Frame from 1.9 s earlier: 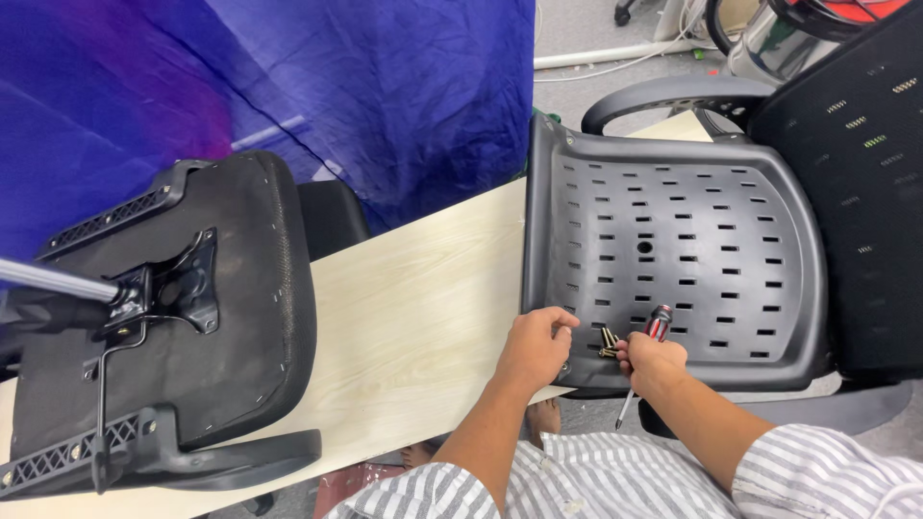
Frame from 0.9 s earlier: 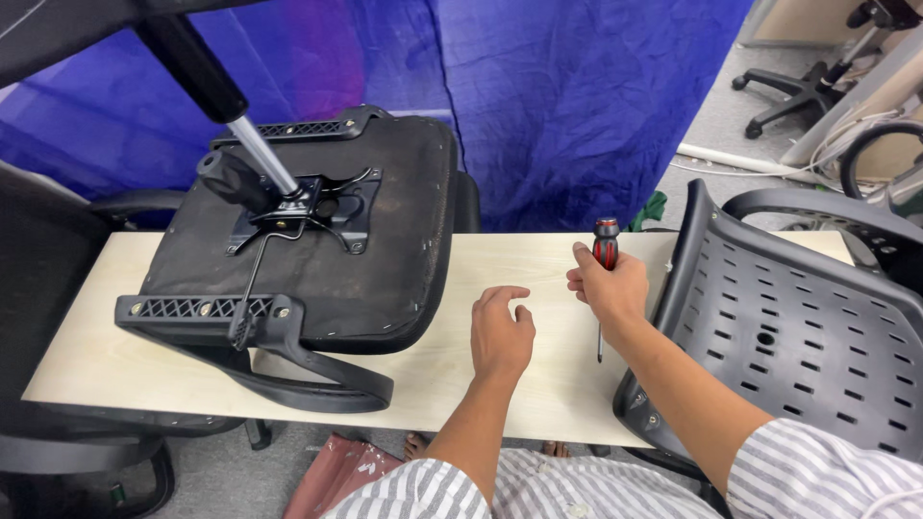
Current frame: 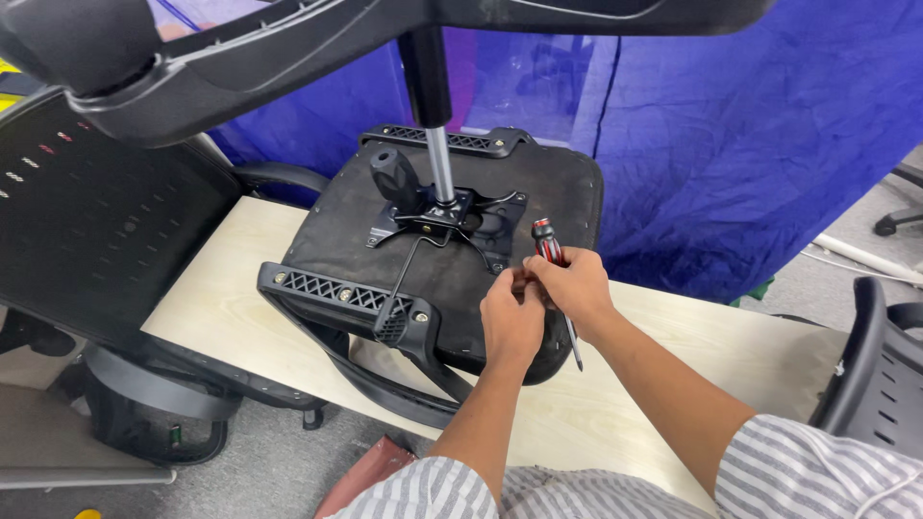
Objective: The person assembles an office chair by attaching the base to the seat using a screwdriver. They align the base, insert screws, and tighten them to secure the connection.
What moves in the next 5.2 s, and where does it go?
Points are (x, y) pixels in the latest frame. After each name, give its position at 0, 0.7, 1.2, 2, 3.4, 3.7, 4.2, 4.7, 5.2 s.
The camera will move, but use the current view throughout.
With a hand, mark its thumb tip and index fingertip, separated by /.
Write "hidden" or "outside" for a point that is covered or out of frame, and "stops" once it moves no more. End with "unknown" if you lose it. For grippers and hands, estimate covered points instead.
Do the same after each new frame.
red and black screwdriver: (555, 277) (426, 239) (315, 261) hidden (426, 256) stops
five-legged wheeled chair base with gas lift and mounting plate: (421, 43) (421, 43) (421, 43) (421, 43) (421, 43) (421, 43) outside outside outside
left hand: (533, 278)/(534, 272) (433, 225)/(443, 226) (315, 249)/(327, 252) (405, 265)/(366, 267) (413, 127)/(415, 141) (422, 63)/(441, 61) (518, 38)/(476, 27) (534, 62)/(523, 71) (560, 77)/(546, 76)
right hand: (530, 258)/(535, 270) (430, 224)/(430, 235) (450, 237)/(452, 241) (479, 258)/(482, 267) (493, 112)/(498, 121) (480, 97)/(477, 110) (460, 139)/(473, 116) (483, 151)/(503, 127) (494, 150)/(516, 129)

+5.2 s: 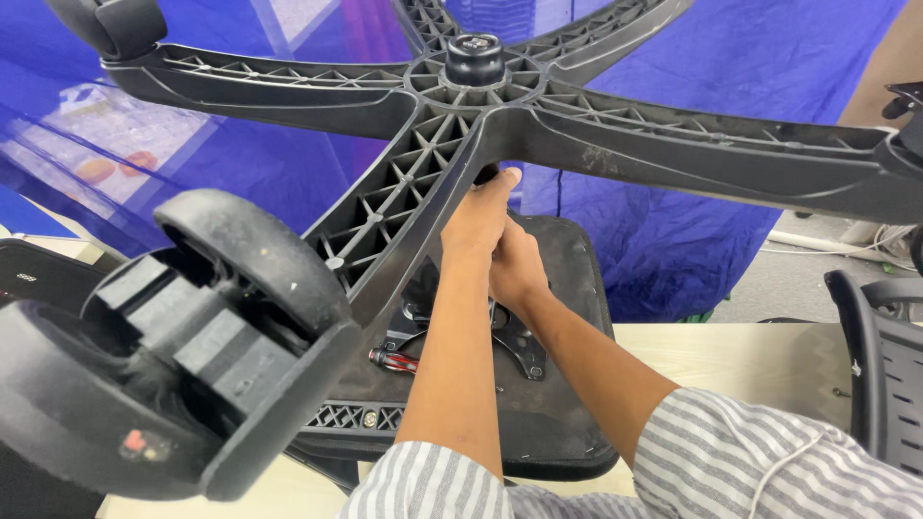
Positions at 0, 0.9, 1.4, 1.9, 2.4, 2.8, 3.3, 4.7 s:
five-legged wheeled chair base with gas lift and mounting plate: (475, 123) (541, 146) (527, 145) (548, 152) (575, 141) (620, 138) (713, 138) (823, 225)
left hand: (516, 171)/(497, 167) (573, 198)/(555, 200) (557, 200)/(552, 183) (611, 205)/(603, 179) (633, 174)/(619, 158) (694, 177)/(665, 164) (815, 192)/(762, 168) (879, 250)/(813, 227)
right hand: (462, 249)/(478, 221) (516, 257)/(524, 223) (632, 177)/(595, 152) (661, 178)/(610, 161) (707, 168)/(646, 147) (772, 168)/(710, 142) (900, 175)/(795, 148) outside

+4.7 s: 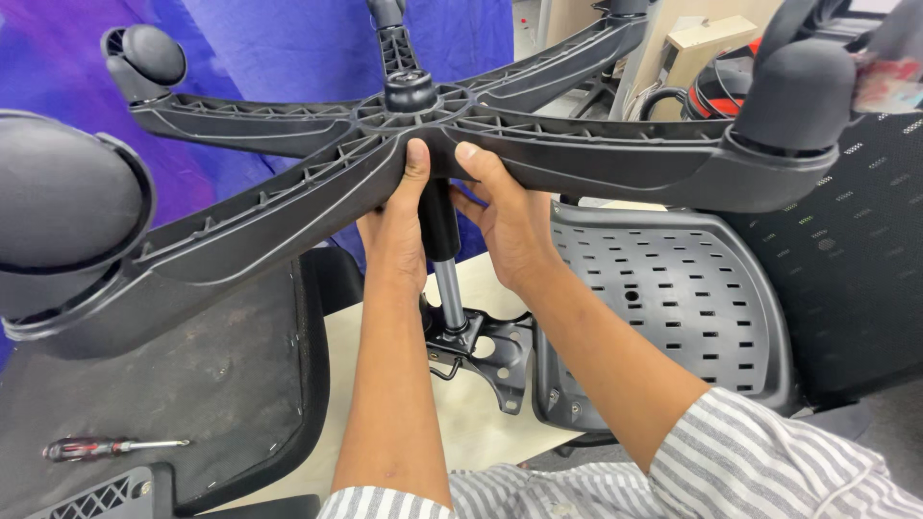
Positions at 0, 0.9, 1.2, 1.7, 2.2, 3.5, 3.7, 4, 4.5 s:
five-legged wheeled chair base with gas lift and mounting plate: (415, 137) (436, 176) (446, 176) (473, 178) (485, 190) (490, 230) (496, 233) (495, 238) (226, 354)
left hand: (420, 148)/(410, 141) (434, 187)/(431, 182) (443, 192)/(436, 184) (463, 193)/(460, 186) (467, 212)/(459, 203) (327, 252)/(385, 246) (341, 249)/(394, 252) (347, 251)/(398, 253) (324, 279)/(373, 274)
right hand: (467, 153)/(466, 135) (463, 226)/(498, 165) (469, 230)/(509, 172) (484, 238)/(547, 179) (485, 250)/(527, 203) (493, 306)/(526, 269) (497, 305)/(534, 268) (511, 310)/(547, 274) (510, 335)/(524, 329)

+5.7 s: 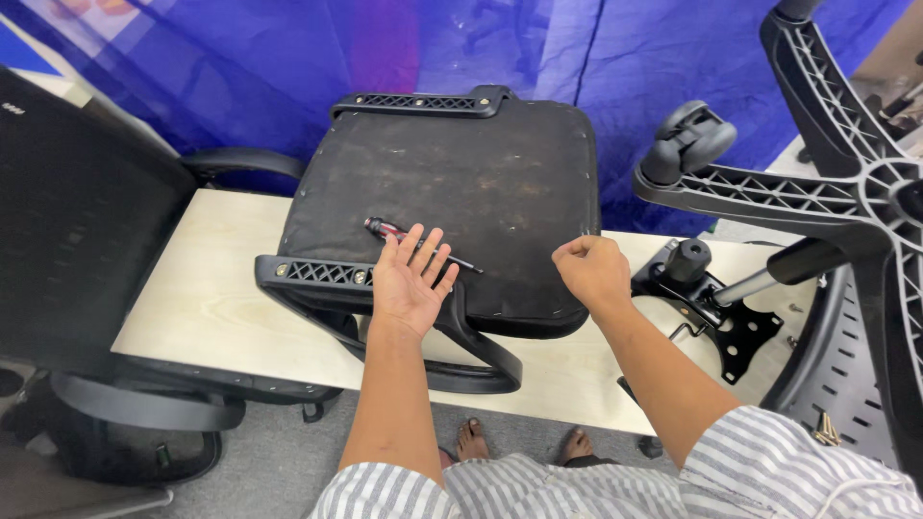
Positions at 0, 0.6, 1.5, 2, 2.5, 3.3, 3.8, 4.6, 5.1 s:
red and black screwdriver: (415, 244) (415, 244) (413, 238) (410, 238) (412, 247) (410, 192) (414, 212) (422, 212) (362, 208)
black padded chair seat with armrests: (447, 209) (447, 209) (471, 207) (461, 211) (457, 204) (442, 210) stops
left hand: (388, 236)/(420, 223) (325, 280)/(354, 263) (394, 298)/(375, 281) (387, 310)/(368, 285) (373, 320)/(360, 299) (364, 313)/(359, 276) (361, 304)/(356, 278) (360, 298)/(356, 276) (397, 296)/(385, 256)
right hand: (558, 256)/(559, 255) (469, 253)/(474, 242) (410, 260)/(417, 236) (413, 265)/(414, 238) (425, 261)/(412, 245) (422, 217)/(468, 120) (432, 247)/(459, 175) (438, 248)/(470, 176) (396, 222)/(410, 196)

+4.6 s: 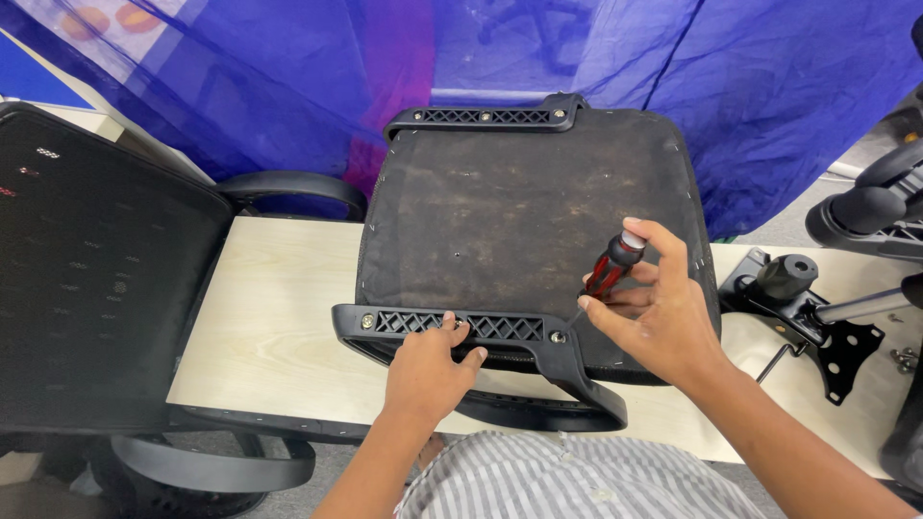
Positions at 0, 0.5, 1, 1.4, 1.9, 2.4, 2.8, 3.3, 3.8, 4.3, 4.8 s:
red and black screwdriver: (603, 280) (574, 296) (578, 300) (585, 320) (572, 312) (572, 311) (573, 315) (574, 313) (566, 312) (569, 320) (611, 292)
left hand: (479, 355)/(464, 326) (525, 352)/(500, 303) (539, 359)/(513, 302) (529, 364)/(517, 313) (516, 356)/(516, 321) (515, 357)/(517, 321) (515, 359)/(517, 318) (514, 359)/(517, 315) (515, 359)/(516, 314) (517, 355)/(522, 313) (582, 338)/(578, 329)
right hand: (590, 306)/(634, 224) (573, 293)/(584, 259) (592, 311)/(589, 274) (581, 306)/(614, 303) (576, 318)/(582, 298) (569, 329)/(567, 304) (604, 322)/(568, 318) (574, 306)/(608, 312) (568, 327)/(574, 309) (584, 342)/(563, 324) (588, 279)/(621, 257)

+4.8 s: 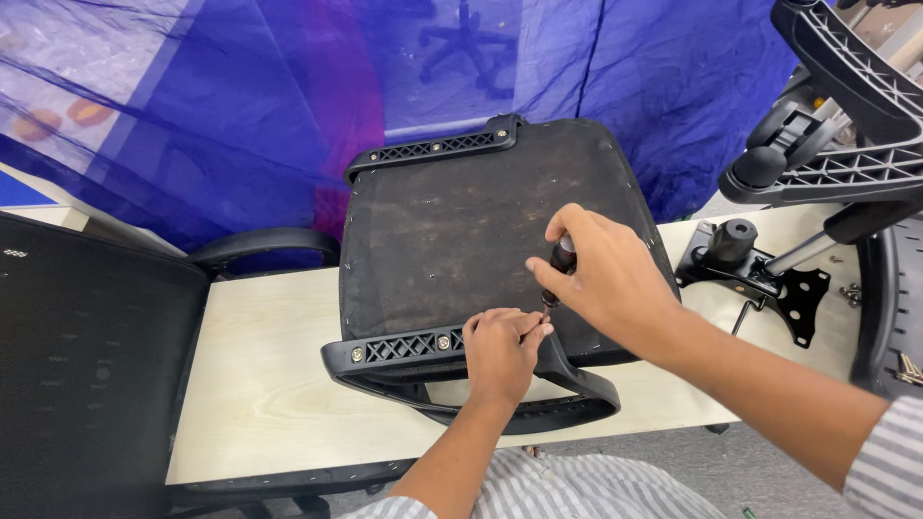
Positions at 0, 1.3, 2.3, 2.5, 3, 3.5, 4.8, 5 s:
right hand: (537, 267)/(561, 243) (534, 291)/(552, 227) (543, 298)/(533, 242) (544, 297)/(535, 244) (537, 300)/(563, 226) (536, 303)/(550, 226) (570, 277)/(561, 225) (561, 296)/(556, 230)

